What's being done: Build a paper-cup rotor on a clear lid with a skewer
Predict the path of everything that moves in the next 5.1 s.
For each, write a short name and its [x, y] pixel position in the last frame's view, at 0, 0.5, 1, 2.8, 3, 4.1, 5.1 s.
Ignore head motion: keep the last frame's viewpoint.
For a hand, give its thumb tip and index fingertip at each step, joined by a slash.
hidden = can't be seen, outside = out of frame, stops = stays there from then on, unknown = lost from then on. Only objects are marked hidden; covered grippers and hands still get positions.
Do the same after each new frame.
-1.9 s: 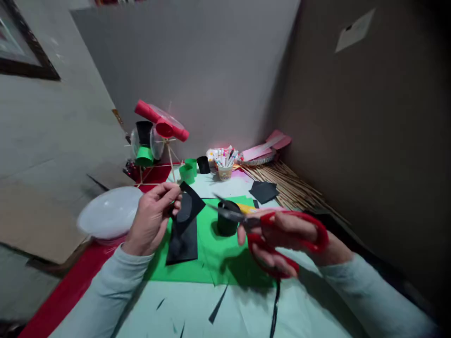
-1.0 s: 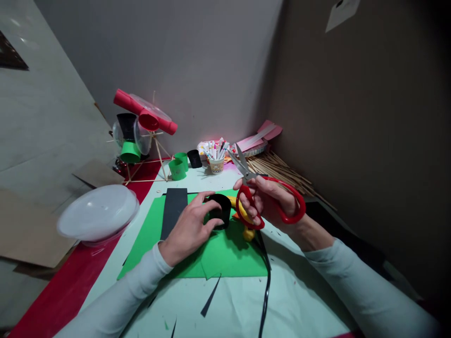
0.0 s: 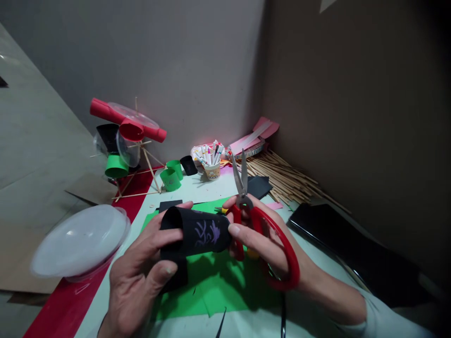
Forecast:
red-handled scissors: [251, 218] [247, 223] [239, 231] [216, 267] [215, 265] [228, 255] [222, 268]
black paper cup with purple drawings: [197, 233] [194, 238] [187, 245] [157, 269] [159, 269] [153, 265] [158, 272]
left hand: [180, 251]/[186, 237] [171, 239]/[169, 235] [175, 227]/[178, 201] [158, 233]/[157, 216] [159, 233]/[156, 218] [166, 251]/[155, 215] [159, 245]/[158, 218]
right hand: [226, 222]/[226, 212] [219, 233]/[224, 211] [217, 242]/[217, 222] [210, 268]/[208, 256] [215, 265]/[209, 254] [213, 253]/[216, 253] [205, 277]/[212, 265]

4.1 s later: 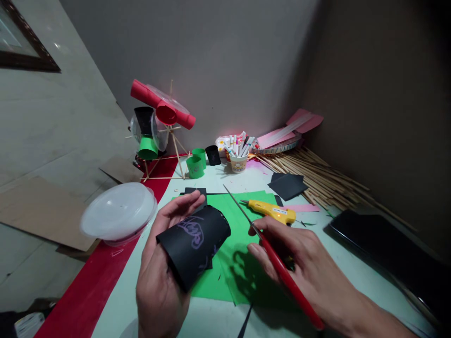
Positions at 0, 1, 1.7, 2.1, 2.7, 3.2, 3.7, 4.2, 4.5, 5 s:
red-handled scissors: [268, 249] [259, 261] [260, 262] [279, 225] [273, 230] [288, 222] [264, 254] stops
black paper cup with purple drawings: [195, 244] [198, 252] [199, 253] [214, 264] [232, 271] [222, 255] [212, 251] [212, 248] stops
left hand: [205, 233]/[196, 196] [199, 226]/[198, 199] [191, 219]/[196, 202] [214, 229]/[210, 206] [233, 256]/[245, 228] [222, 242]/[229, 216] [219, 234]/[221, 214] [212, 231]/[215, 213] [212, 231]/[214, 210] [215, 231]/[217, 211]
right hand: [249, 244]/[252, 245] [240, 266]/[247, 255] [247, 261]/[247, 262] [251, 225]/[259, 227] [251, 237]/[253, 221] [255, 223]/[263, 218] [243, 257]/[249, 243] [247, 249]/[254, 244] [250, 248]/[255, 252] [252, 250]/[261, 259]

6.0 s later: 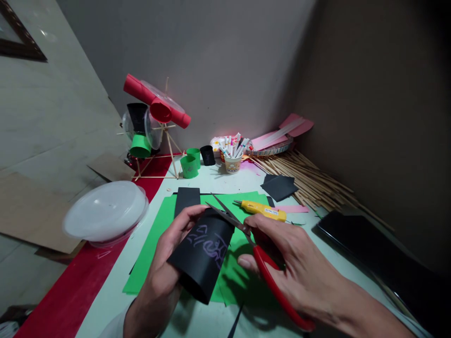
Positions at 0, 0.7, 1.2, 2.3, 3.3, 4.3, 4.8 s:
red-handled scissors: [257, 250] [267, 238] [267, 227] [256, 244] [244, 243] [234, 244] [234, 244]
black paper cup with purple drawings: [203, 253] [206, 253] [218, 267] [205, 242] [174, 211] [184, 213] [203, 160]
left hand: [205, 232]/[210, 208] [208, 244]/[212, 207] [219, 250]/[225, 239] [197, 229]/[202, 207] [172, 200]/[178, 188] [182, 191]/[196, 195] [187, 225]/[189, 215]
right hand: [238, 254]/[245, 245] [243, 232]/[250, 235] [238, 238]/[245, 221] [233, 243]/[243, 238] [249, 256]/[245, 248] [216, 208]/[209, 218] [205, 168]/[207, 162]

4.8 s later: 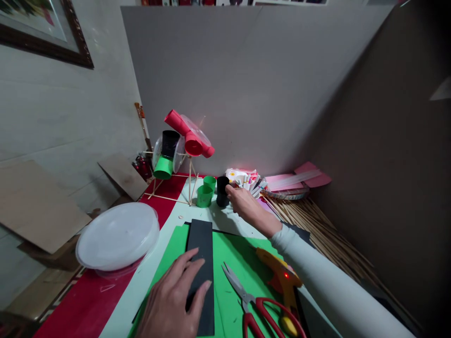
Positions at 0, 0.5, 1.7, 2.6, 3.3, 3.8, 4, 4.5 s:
black paper cup with purple drawings: [223, 195] [221, 193] [224, 193] [224, 193] [221, 189] [214, 211] [218, 259] [226, 278]
long black paper strip: [200, 268] [200, 268] [200, 272] [201, 288] [203, 307] stops
left hand: [206, 277]/[206, 261] [198, 284]/[208, 271] [196, 267]/[188, 240] [197, 261]/[184, 271] [185, 264]/[181, 277] [191, 250]/[187, 247] [180, 267]/[199, 238] [217, 306]/[207, 261]
right hand: [223, 203]/[225, 197] [221, 201]/[223, 194] [255, 335]/[247, 321] [267, 329]/[248, 304] [216, 195]/[219, 190] [226, 208]/[228, 217] [243, 256]/[244, 266] [253, 279]/[251, 286]

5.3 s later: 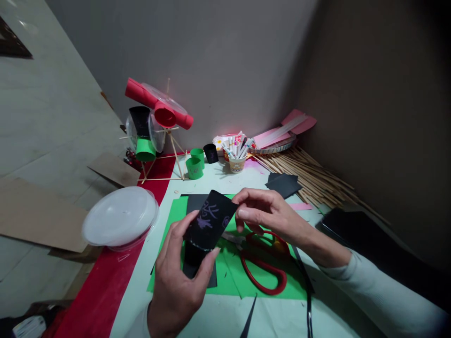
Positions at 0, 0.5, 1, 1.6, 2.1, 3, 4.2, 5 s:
black paper cup with purple drawings: [210, 223] [215, 234] [202, 239] [201, 230] [211, 159] [206, 158] [209, 160] [209, 160]
left hand: [209, 242]/[197, 212] [223, 255]/[208, 211] [219, 245]/[207, 215] [212, 235]/[200, 210] [190, 226]/[195, 212] [188, 225]/[197, 218] [169, 205]/[172, 219] [194, 155]/[191, 170]
right hand: [234, 212]/[235, 213] [232, 233]/[236, 233] [215, 280]/[200, 245] [211, 236]/[218, 247] [209, 169]/[209, 162] [197, 164]/[198, 156] outside/[274, 337] unknown

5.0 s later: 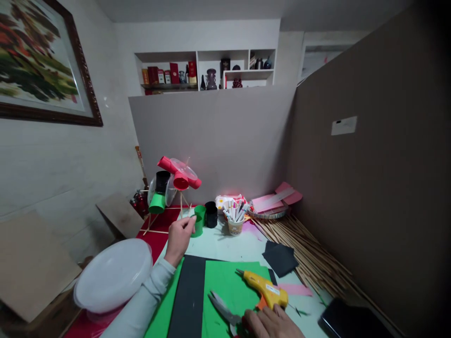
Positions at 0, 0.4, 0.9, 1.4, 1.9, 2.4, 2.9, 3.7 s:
red paper-cup rotor on clear lid with skewer: [180, 175] [180, 175] [180, 175] [179, 174] [189, 169] [216, 153] [263, 240] [241, 259]
green and black paper-cup rotor: [161, 192] [161, 192] [161, 192] [161, 192] [162, 187] [163, 182] [162, 193] [162, 193]
left hand: [198, 215]/[193, 229] [197, 210]/[192, 220] [177, 183]/[174, 189] [175, 172]/[172, 164] [172, 171]/[172, 153] [174, 172]/[174, 168] [209, 235]/[216, 224] [227, 268]/[224, 261]

